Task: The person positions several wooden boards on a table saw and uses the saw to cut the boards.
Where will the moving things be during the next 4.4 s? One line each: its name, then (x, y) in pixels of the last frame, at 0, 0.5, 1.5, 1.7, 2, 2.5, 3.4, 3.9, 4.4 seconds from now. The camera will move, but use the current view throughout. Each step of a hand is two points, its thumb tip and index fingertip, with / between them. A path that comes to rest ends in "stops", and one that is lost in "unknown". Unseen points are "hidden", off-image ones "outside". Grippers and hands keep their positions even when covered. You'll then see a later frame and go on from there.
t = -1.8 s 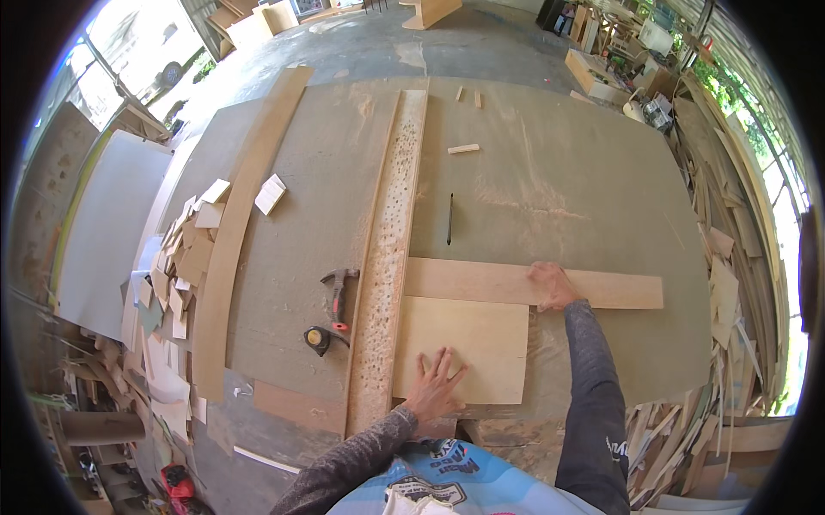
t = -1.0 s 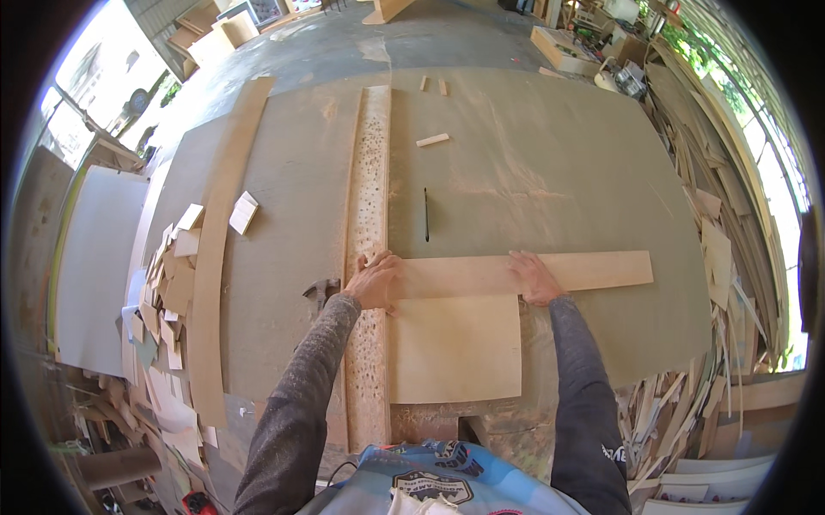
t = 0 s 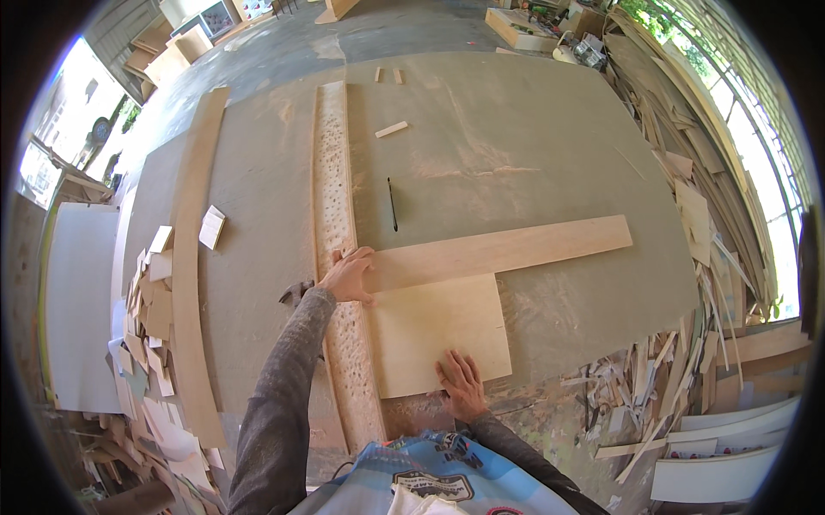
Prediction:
long wooden strip being cut: (500, 250) (499, 249) (489, 218) (489, 209) (488, 200) (493, 192) (503, 189) stops
pale rectangular plywood push board: (441, 335) (438, 335) (434, 301) (431, 291) (429, 281) (427, 273) (438, 336) stops
small square wood offcut: hidden hidden hidden hidden hidden (376, 212) (383, 274) hidden hidden
left hand: (370, 304)/(368, 270) (368, 310)/(366, 273) (365, 275)/(363, 242) (363, 265)/(360, 232) (361, 255)/(357, 221) (360, 245)/(355, 214) (374, 274)/(372, 260) (192, 319)/(200, 318) (271, 347)/(262, 342)
right hand: (437, 393)/(437, 365) (435, 393)/(435, 367) (427, 360)/(430, 332) (426, 350)/(427, 323) (423, 339)/(423, 309) (421, 329)/(421, 301) (434, 395)/(434, 375) (484, 278)/(488, 266) (506, 206)/(497, 176)

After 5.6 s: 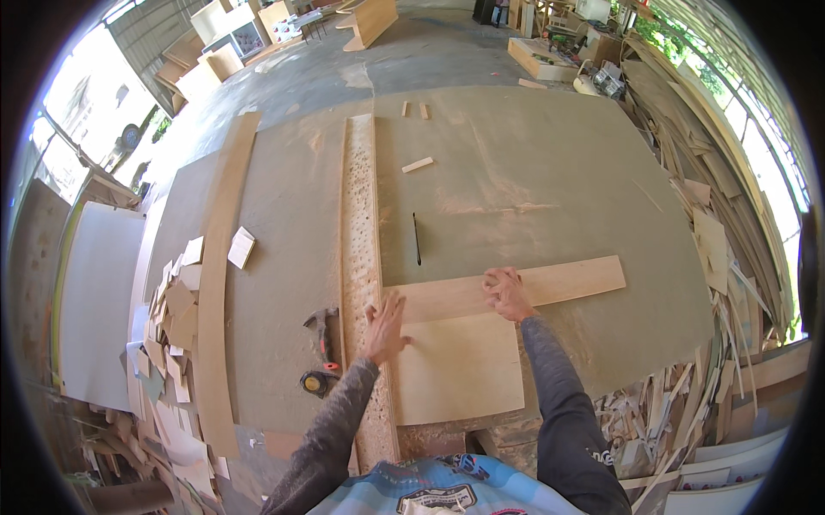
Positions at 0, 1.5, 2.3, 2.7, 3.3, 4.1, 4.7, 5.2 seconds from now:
long wooden strip being cut: (508, 288) (511, 278) (507, 243) (514, 230) (521, 227) (521, 227) (513, 225) (533, 240)
pale rectangular plywood push board: (456, 370) (456, 358) (452, 318) (450, 304) (458, 331) (460, 368) stops
small square wood offcut: hidden hidden hidden (397, 247) (408, 271) (256, 287) (220, 294) (220, 294)
left hand: (411, 342)/(402, 301) (396, 326)/(393, 289) (390, 290)/(389, 253) (390, 275)/(389, 230) (393, 299)/(393, 264) (245, 320)/(243, 313) (406, 391)/(398, 371) (458, 419)/(456, 381)
right hand: (490, 302)/(485, 292) (452, 412)/(453, 391) (445, 377)/(445, 355) (444, 361)/(441, 337) (447, 388)/(449, 368) (453, 423)/(454, 405) (516, 246)/(509, 222) (547, 266)/(541, 235)

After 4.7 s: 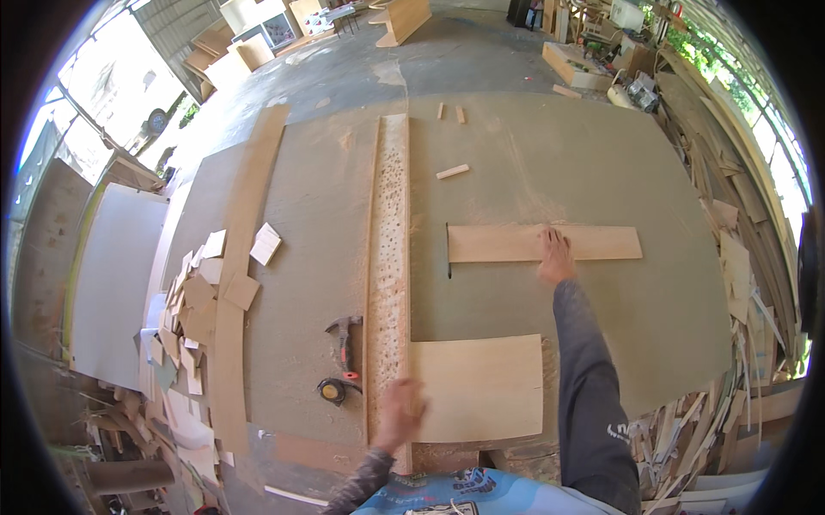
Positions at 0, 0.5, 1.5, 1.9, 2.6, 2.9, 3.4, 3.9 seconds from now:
long wooden strip being cut: (547, 242) (565, 259) (521, 310) (524, 310) (526, 311) stops
left hand: (424, 404)/(419, 384) (473, 435)/(476, 398) (469, 400)/(461, 360) (462, 388)/(443, 334) (427, 346)/(430, 322) (428, 334)/(426, 299) (414, 318)/(423, 304) (423, 337)/(421, 304)
right hand: (547, 263)/(542, 238) (577, 287)/(574, 254) (523, 323)/(517, 301) (515, 324)/(512, 303) (467, 433)/(471, 412) (463, 440)/(464, 420) stops

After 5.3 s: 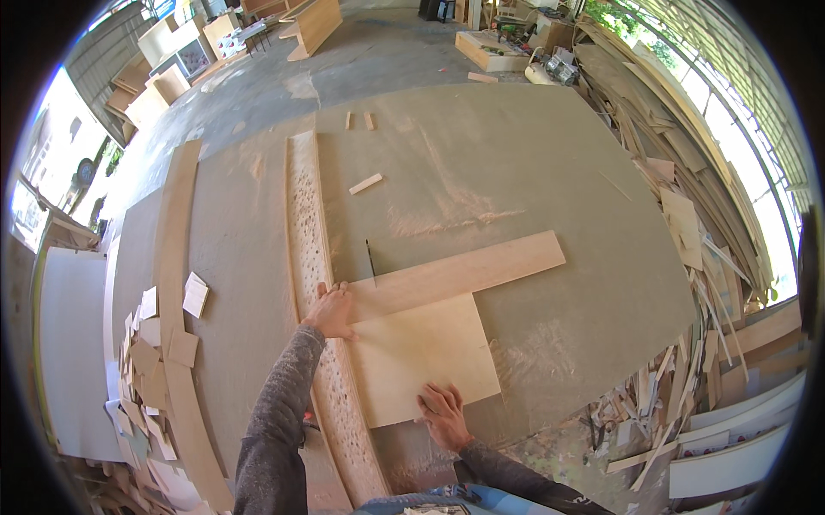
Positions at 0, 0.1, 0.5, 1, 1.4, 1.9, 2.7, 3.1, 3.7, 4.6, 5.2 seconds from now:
long wooden strip being cut: (458, 274) (456, 270) (453, 257) (461, 245) (464, 242) (464, 242) (467, 242) (465, 251) (455, 313) (451, 319) (450, 322)
pale rectangular plywood push board: (424, 359) (421, 355) (417, 341) (414, 330) (424, 361) (435, 399) stops
small square wood offcut: hidden hidden hidden (353, 272) (363, 302) (365, 341) (160, 359) stops
left hand: (353, 339)/(343, 300) (352, 335)/(342, 295) (347, 322)/(337, 281) (345, 309)/(335, 269) (354, 340)/(347, 297) (360, 345)/(355, 334) (381, 432)/(370, 415) (428, 462)/(428, 427) (423, 458)/(427, 423) (406, 391)/(387, 344) (387, 382)/(364, 320)
right hand: (420, 420)/(416, 399) (419, 415)/(415, 395) (414, 401)/(410, 380) (408, 390)/(406, 369) (420, 420)/(419, 401) (435, 452)/(432, 435) (472, 273)/(468, 251) (492, 263)/(481, 235) (486, 326)/(464, 302) (444, 333)/(433, 320) (450, 375)/(456, 358)

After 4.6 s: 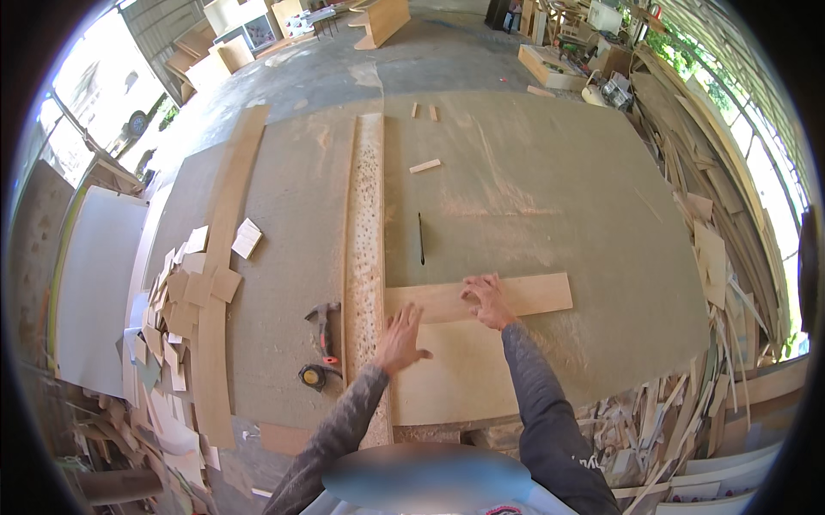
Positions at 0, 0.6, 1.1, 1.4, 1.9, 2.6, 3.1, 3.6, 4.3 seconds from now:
long wooden strip being cut: (481, 299) (479, 299) (480, 299) (480, 298) (479, 280) (477, 263) (475, 245) (487, 235) (484, 231)
pale rectangular plywood push board: (455, 372) (452, 373) (451, 371) (452, 373) (451, 356) (447, 337) (445, 315) (446, 305) (451, 371)
small square wood offcut: hidden hidden hidden hidden hidden hidden hidden (405, 237) (403, 306)
left hand: (428, 359)/(418, 312) (412, 348)/(401, 288) (403, 342)/(397, 289) (402, 344)/(398, 289) (390, 329)/(395, 274) (386, 308)/(392, 255) (385, 289)/(390, 236) (386, 277)/(389, 227) (391, 325)/(394, 289)
right hand: (472, 312)/(464, 298) (471, 351)/(479, 335) (441, 426)/(451, 399) (442, 427)/(451, 400) (442, 410)/(449, 385) (439, 393)/(445, 365) (436, 371)/(442, 341) (435, 358)/(441, 328) (441, 424)/(448, 399)

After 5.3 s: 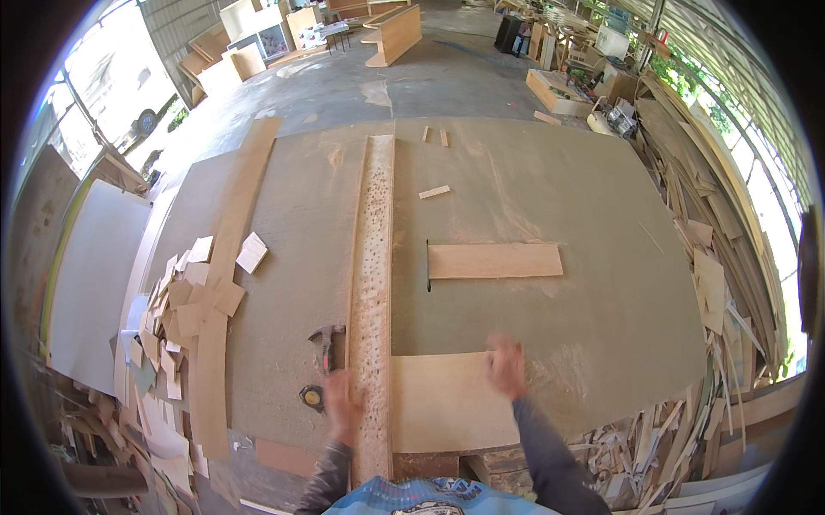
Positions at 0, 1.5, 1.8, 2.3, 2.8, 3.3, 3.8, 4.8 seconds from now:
long wooden strip being cut: (496, 260) (470, 332) (469, 331) (474, 331) (473, 330) (472, 329) (474, 324) (470, 292)
pale rectangular plywood push board: (456, 403) (459, 403) (458, 400) (458, 400) (458, 400) (455, 399) (456, 393) (455, 360)
left hand: (364, 392)/(353, 376) (439, 454)/(449, 412) (428, 391)/(425, 364) (406, 364)/(411, 325) (404, 363)/(409, 313) (400, 361)/(405, 317) (401, 357)/(406, 312) (400, 326)/(406, 279)
right hand: (490, 356)/(491, 339) (485, 335)/(475, 326) (476, 337)/(471, 329) (533, 338)/(542, 329) (499, 394)/(514, 375) (451, 452)/(455, 426) (445, 448)/(453, 422) (444, 417)/(449, 390)

